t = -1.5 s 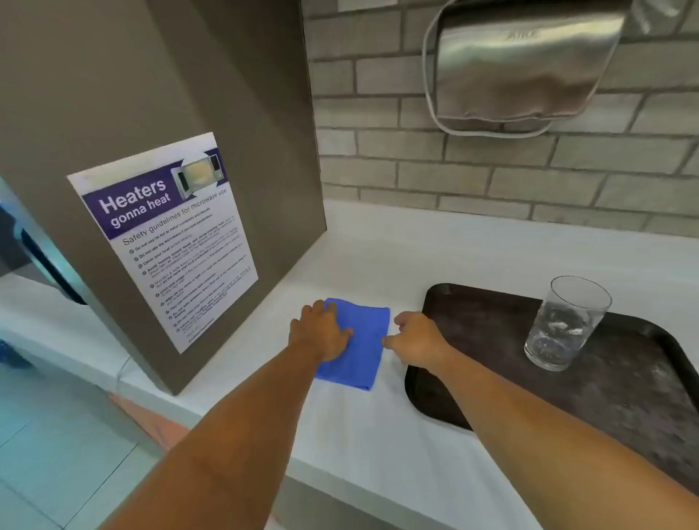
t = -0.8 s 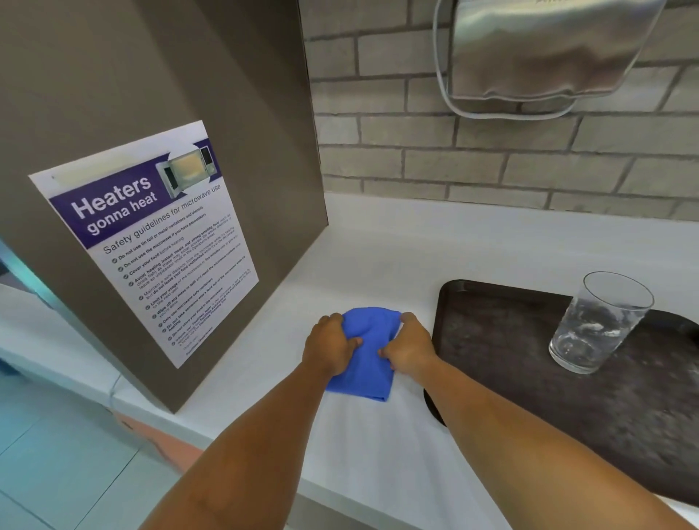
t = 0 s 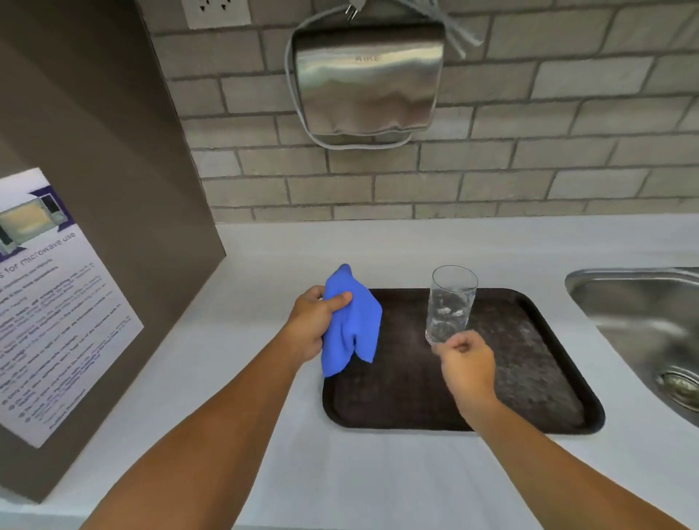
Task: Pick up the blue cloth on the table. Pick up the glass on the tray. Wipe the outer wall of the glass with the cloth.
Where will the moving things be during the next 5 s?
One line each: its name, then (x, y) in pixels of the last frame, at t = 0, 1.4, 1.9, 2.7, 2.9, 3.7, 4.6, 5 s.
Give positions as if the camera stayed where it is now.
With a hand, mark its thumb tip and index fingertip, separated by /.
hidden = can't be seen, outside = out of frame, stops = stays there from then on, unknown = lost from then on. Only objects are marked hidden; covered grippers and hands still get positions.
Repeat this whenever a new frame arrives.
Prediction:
blue cloth: (351, 320) (439, 273) (476, 253) (508, 235) (461, 257) (487, 252) (466, 245) (470, 225)
clear drinking glass: (450, 306) (481, 277) (497, 269) (509, 289) (517, 271) (506, 265) (523, 265) (514, 261)
left hand: (350, 294)/(343, 297) (437, 250)/(435, 250) (488, 233)/(471, 241) (511, 234)/(492, 248) (460, 235)/(455, 248) (493, 250)/(478, 263) (464, 216)/(462, 226) (477, 215)/(466, 235)
right hand: (437, 349)/(447, 347) (478, 278)/(490, 263) (498, 258)/(500, 261) (515, 263)/(475, 273) (538, 251)/(505, 263) (511, 255)/(476, 265) (546, 260)/(494, 266) (535, 260)/(507, 260)

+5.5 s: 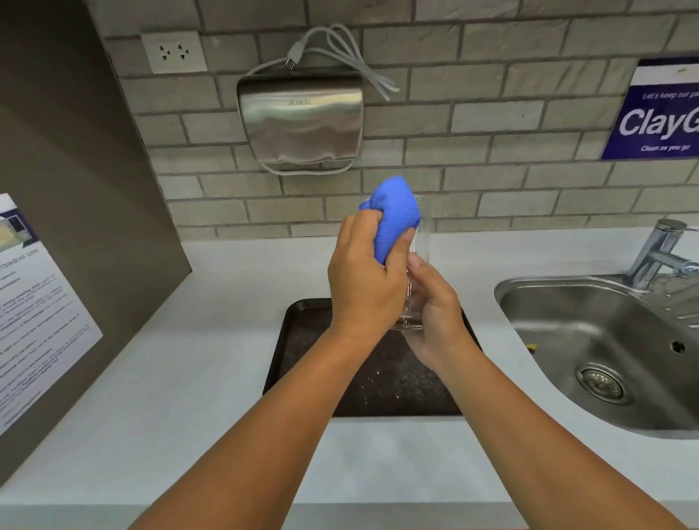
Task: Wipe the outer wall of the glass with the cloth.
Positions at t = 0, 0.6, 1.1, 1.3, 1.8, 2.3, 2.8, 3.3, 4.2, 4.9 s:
blue cloth: (391, 219) (361, 224) (367, 240) (357, 241) (353, 244) (354, 256) (351, 276) (358, 254) (366, 268) (360, 262)
clear drinking glass: (413, 266) (403, 267) (402, 273) (389, 274) (401, 270) (400, 270) (398, 267) (405, 265) (404, 280) (405, 278)
left hand: (402, 227)/(388, 236) (368, 215)/(366, 225) (378, 241)/(374, 254) (366, 241)/(360, 256) (360, 235)/(361, 242) (357, 247)/(359, 255) (347, 263)/(349, 277) (362, 246)/(365, 255) (359, 234)/(365, 233) (355, 240)/(360, 230)
right hand: (402, 257)/(381, 259) (407, 266)/(380, 263) (400, 267)/(379, 269) (399, 269)/(385, 281) (401, 269)/(378, 272) (405, 266)/(377, 272) (397, 267)/(379, 272) (414, 259)/(383, 264) (402, 277)/(386, 276) (406, 276)/(384, 280)

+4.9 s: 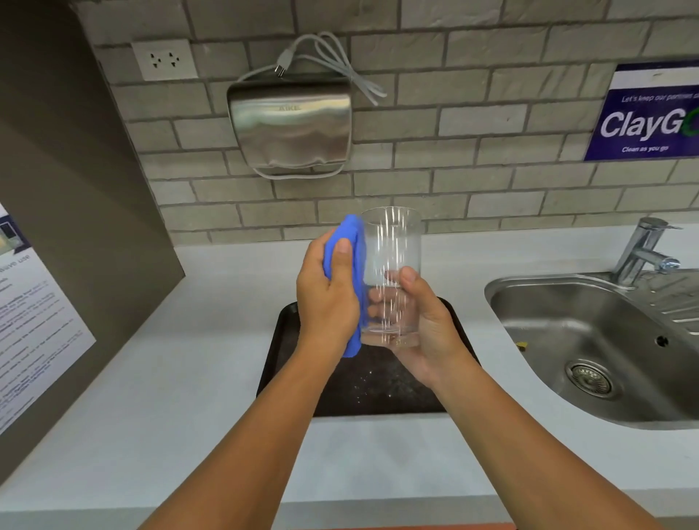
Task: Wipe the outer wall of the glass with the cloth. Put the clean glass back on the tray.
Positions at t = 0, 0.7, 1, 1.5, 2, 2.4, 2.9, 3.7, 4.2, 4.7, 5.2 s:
blue cloth: (348, 262) (339, 259) (367, 238) (344, 275) (369, 249) (344, 271) (332, 281) (357, 300) (358, 312) (338, 316) (318, 350)
clear drinking glass: (391, 276) (380, 280) (397, 278) (383, 278) (393, 275) (384, 273) (371, 277) (390, 286) (392, 293) (398, 301) (391, 317)
left hand: (342, 241)/(348, 232) (337, 247)/(334, 232) (370, 247)/(357, 214) (336, 251)/(340, 244) (376, 257)/(360, 223) (342, 254)/(346, 245) (323, 261)/(330, 253) (346, 261)/(356, 257) (357, 271)/(367, 273) (328, 279)/(334, 289) (315, 324)/(313, 324)
right hand: (391, 274)/(372, 279) (395, 270)/(379, 281) (384, 275)/(371, 279) (399, 271)/(369, 284) (377, 276)/(382, 274) (384, 272)/(372, 276) (386, 271)/(359, 277) (388, 285)/(368, 285) (394, 292)/(371, 293) (391, 308)/(390, 292) (374, 331)/(392, 306)

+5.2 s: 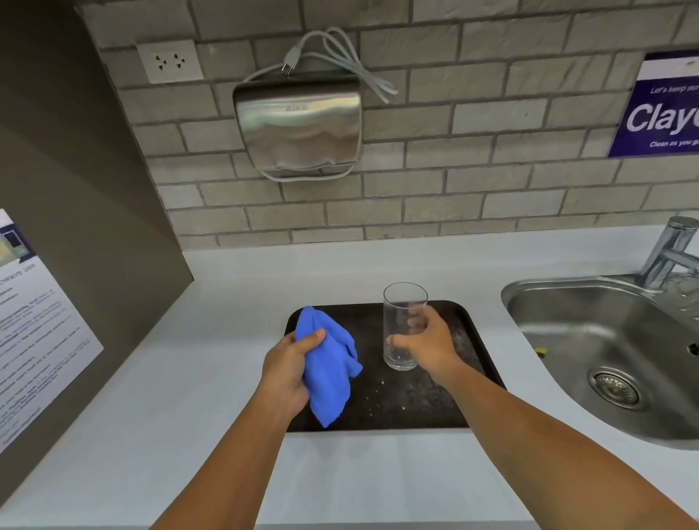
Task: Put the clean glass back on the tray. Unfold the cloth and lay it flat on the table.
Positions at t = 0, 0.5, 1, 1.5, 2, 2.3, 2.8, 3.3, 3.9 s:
blue cloth: (329, 363) (312, 376) (308, 370) (279, 373) (231, 398) (217, 404) (196, 418) (213, 401) (221, 404)
left hand: (325, 335)/(323, 334) (311, 348)/(308, 346) (312, 349)/(304, 335) (293, 371)/(292, 332) (231, 371)/(241, 354) (205, 387)/(221, 369) (166, 397)/(177, 375) (192, 371)/(188, 363) (212, 383)/(198, 358)
right hand: (387, 340)/(405, 314) (383, 341)/(404, 316) (397, 346)/(420, 338) (278, 333)/(270, 341) (238, 380)/(251, 356) (227, 389)/(241, 362) (219, 392)/(224, 364) (266, 361)/(253, 351) (227, 399)/(239, 362)

